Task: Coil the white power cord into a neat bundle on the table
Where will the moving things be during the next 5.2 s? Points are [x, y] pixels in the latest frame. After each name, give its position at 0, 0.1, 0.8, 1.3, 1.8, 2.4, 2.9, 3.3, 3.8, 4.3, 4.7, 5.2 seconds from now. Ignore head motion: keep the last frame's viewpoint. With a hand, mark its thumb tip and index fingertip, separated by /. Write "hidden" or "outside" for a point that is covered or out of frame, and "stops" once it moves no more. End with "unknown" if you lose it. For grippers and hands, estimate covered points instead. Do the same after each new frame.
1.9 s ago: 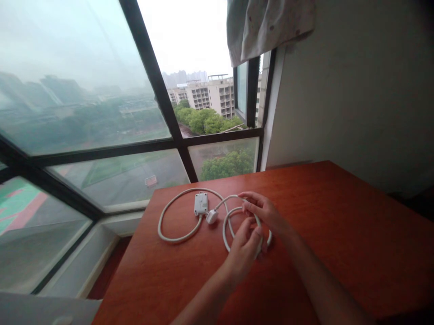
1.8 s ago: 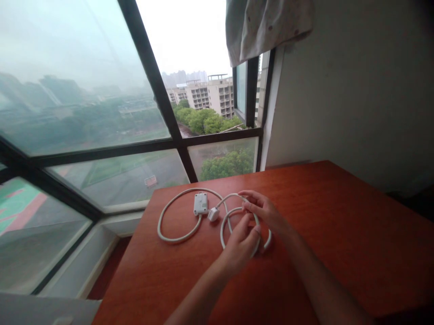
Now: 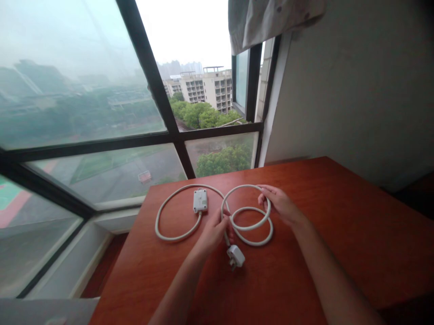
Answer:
white power cord with plug and socket block: [221, 215] [221, 217] [217, 216] [210, 209] [205, 210] [203, 210] [204, 210] [210, 206] [214, 211] stops
left hand: [232, 217]/[231, 216] [231, 216]/[230, 215] [221, 212]/[222, 211] [201, 200]/[205, 198] [206, 204]/[204, 208] [206, 208]/[204, 211] [210, 209]/[209, 209] [224, 217]/[229, 206] [240, 233]/[240, 235] [244, 233]/[251, 231] [244, 231]/[252, 217] [243, 231]/[252, 225]
right hand: [261, 189]/[255, 189] [260, 193]/[256, 194] [249, 211]/[250, 206] [254, 195]/[244, 202] [240, 211]/[230, 207] [224, 242]/[225, 205] [222, 237]/[224, 205] [242, 211]/[239, 188] [252, 197]/[242, 199] [259, 194]/[256, 190] [260, 193]/[258, 187] [253, 197]/[251, 189]

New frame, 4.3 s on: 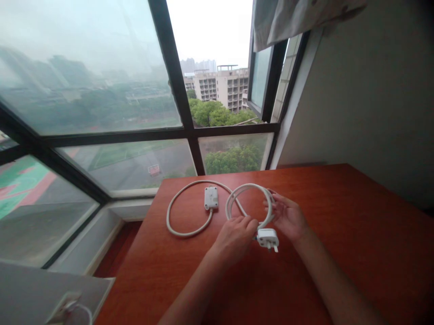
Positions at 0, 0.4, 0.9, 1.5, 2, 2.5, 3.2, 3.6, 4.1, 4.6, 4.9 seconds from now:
white power cord with plug and socket block: [227, 209] [229, 209] [228, 208] [224, 209] [215, 200] [218, 203] [223, 211] [224, 214] [227, 218] [232, 227] [227, 220]
left hand: [255, 234]/[263, 233] [256, 233]/[265, 219] [254, 232]/[264, 227] [251, 228]/[245, 234] [194, 194]/[192, 207] [213, 204]/[211, 216] [218, 202]/[219, 203] [215, 200]/[212, 185] [212, 203]/[213, 204] [221, 212]/[222, 215] [217, 203]/[215, 206]
right hand: [273, 196]/[271, 191] [275, 196]/[272, 189] [267, 198]/[265, 190] [263, 197]/[258, 194] [237, 201]/[234, 203] [246, 196]/[244, 185] [246, 213]/[238, 203] [244, 218]/[237, 216] [249, 203]/[243, 198] stops

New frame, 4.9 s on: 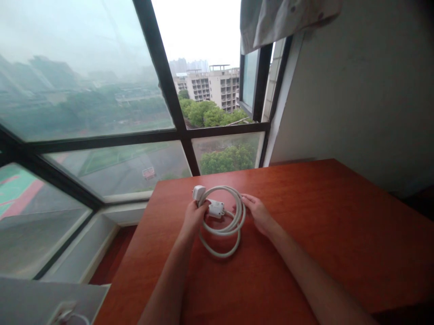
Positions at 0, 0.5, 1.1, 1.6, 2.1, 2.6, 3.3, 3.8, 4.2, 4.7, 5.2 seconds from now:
white power cord with plug and socket block: [221, 218] [222, 221] [226, 219] [215, 206] [230, 212] [229, 214] [232, 215] [234, 215] [237, 215] [272, 201] [279, 201]
left hand: [211, 203]/[210, 205] [211, 205]/[212, 204] [219, 202]/[216, 210] [204, 195]/[199, 199] [222, 203]/[217, 207] [220, 206]/[219, 209] [218, 208]/[213, 207] [222, 208]/[218, 198] [223, 210]/[223, 198] [262, 192]/[265, 185] [266, 195]/[259, 189]
right hand: [241, 198]/[236, 197] [241, 201]/[234, 199] [236, 202]/[236, 199] [242, 200]/[241, 206] [240, 208]/[238, 203] [249, 193]/[240, 203] [244, 202]/[244, 207] [245, 207]/[245, 199] [253, 207]/[249, 205] [289, 203]/[287, 199] [293, 201]/[292, 199]

